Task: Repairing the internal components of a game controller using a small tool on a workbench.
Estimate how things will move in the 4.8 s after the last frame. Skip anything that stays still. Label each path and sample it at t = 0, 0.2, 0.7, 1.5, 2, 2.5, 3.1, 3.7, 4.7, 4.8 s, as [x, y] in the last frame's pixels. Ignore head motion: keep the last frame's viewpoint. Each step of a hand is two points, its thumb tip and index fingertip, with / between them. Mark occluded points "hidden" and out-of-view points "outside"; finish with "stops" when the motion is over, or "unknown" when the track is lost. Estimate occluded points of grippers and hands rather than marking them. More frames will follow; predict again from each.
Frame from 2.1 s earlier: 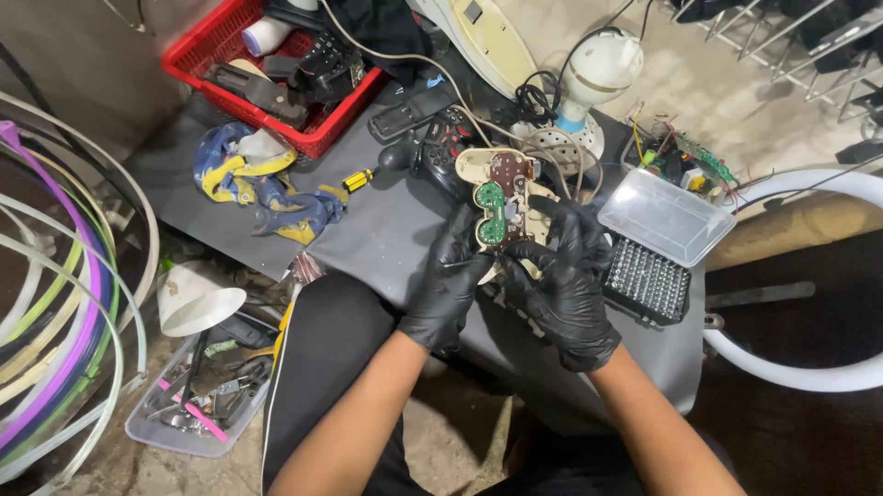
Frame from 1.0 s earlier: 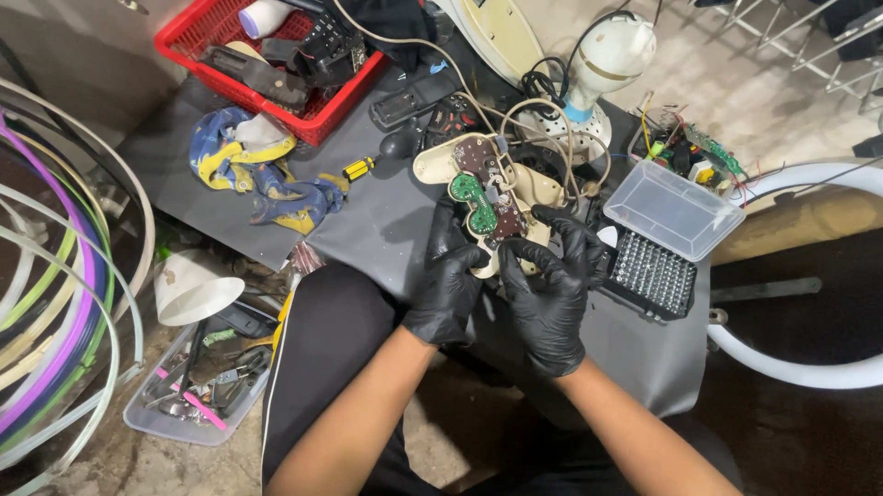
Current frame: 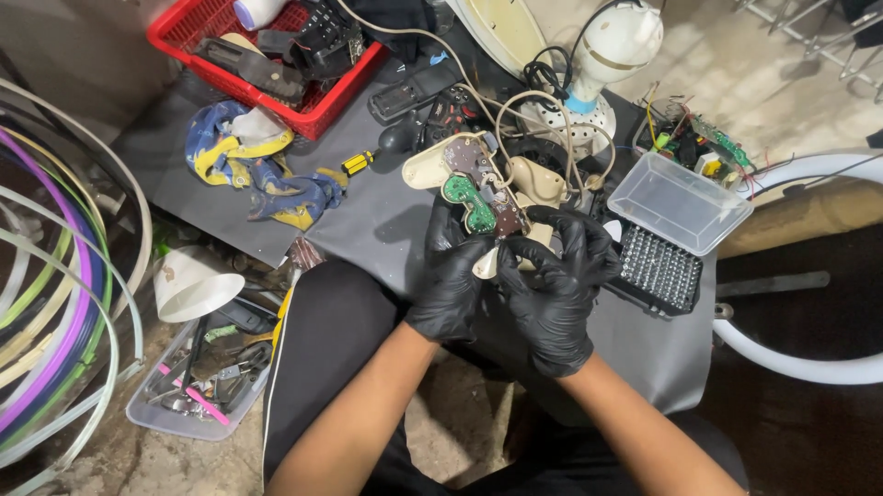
left hand: [505, 239]/[467, 183] [509, 234]/[469, 178] [513, 229]/[472, 169] [513, 232]/[478, 174] [509, 229]/[476, 173] [509, 250]/[482, 172] [505, 250]/[486, 174] [500, 248]/[479, 171] [489, 245]/[474, 179] [487, 244]/[470, 175]
right hand: [506, 250]/[511, 257] [505, 251]/[511, 256] [503, 253]/[508, 254] [509, 256]/[512, 246] [505, 257]/[516, 251] [508, 265]/[516, 256] [508, 255]/[515, 252] [516, 245]/[519, 245] [507, 311]/[511, 290] [509, 313]/[510, 291]

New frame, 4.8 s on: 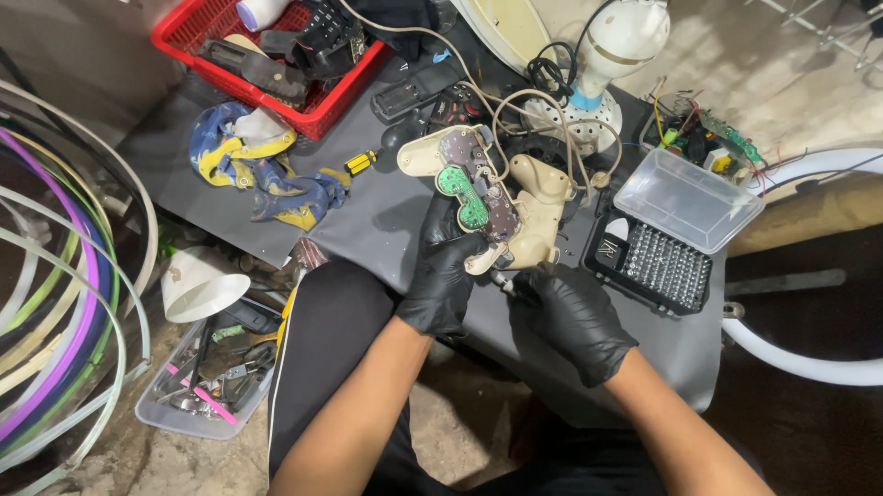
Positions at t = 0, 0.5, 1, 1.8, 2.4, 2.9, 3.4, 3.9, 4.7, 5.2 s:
opened cream game controller half with circuit boards: [472, 190] [465, 185] [463, 184] [462, 186] [451, 180] [449, 179] [454, 182] [482, 192] [502, 202] [497, 204]
silver and black precision screwdriver: [513, 289] [555, 289] [566, 277] [553, 268] [565, 270] [511, 283] [504, 282] hidden hidden hidden
left hand: [491, 242]/[473, 173] [479, 238]/[461, 170] [477, 237]/[457, 171] [476, 236]/[459, 168] [467, 228]/[450, 162] [468, 227]/[450, 163] [471, 237]/[451, 165] [494, 238]/[465, 168] [508, 257]/[487, 188] [512, 236]/[496, 190]
right hand: [514, 312]/[514, 290] [561, 317]/[563, 295] [574, 300]/[568, 279] [564, 284]/[562, 264] [574, 300]/[571, 280] [518, 301]/[514, 284] [499, 295]/[510, 288] [512, 264]/[508, 243] [504, 264]/[514, 256] [510, 264]/[522, 245]

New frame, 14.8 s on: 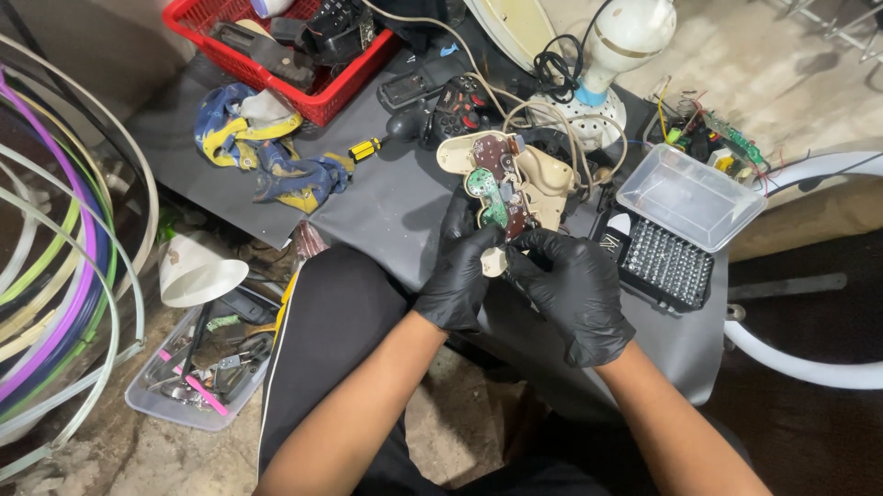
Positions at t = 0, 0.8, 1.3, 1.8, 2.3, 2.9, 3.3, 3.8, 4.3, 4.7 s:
opened cream game controller half with circuit boards: [495, 193] [485, 189] [473, 184] stops
silver and black precision screwdriver: hidden [532, 299] [508, 274] [507, 277] [545, 295] [566, 289] [536, 282] [525, 275] [524, 276] [533, 274]
left hand: [510, 233]/[491, 173] [495, 229]/[477, 172] [486, 220]/[468, 167] [483, 219]/[467, 171] [480, 211]/[465, 171] [483, 217]/[469, 173] stops
right hand: [502, 248]/[514, 247] [566, 246]/[568, 246] [520, 304]/[517, 270] [505, 298]/[516, 286] [572, 300]/[582, 297] [573, 313]/[573, 294] [528, 299]/[535, 290] [524, 289]/[527, 281] [530, 295]/[535, 286] [532, 285]/[546, 280]

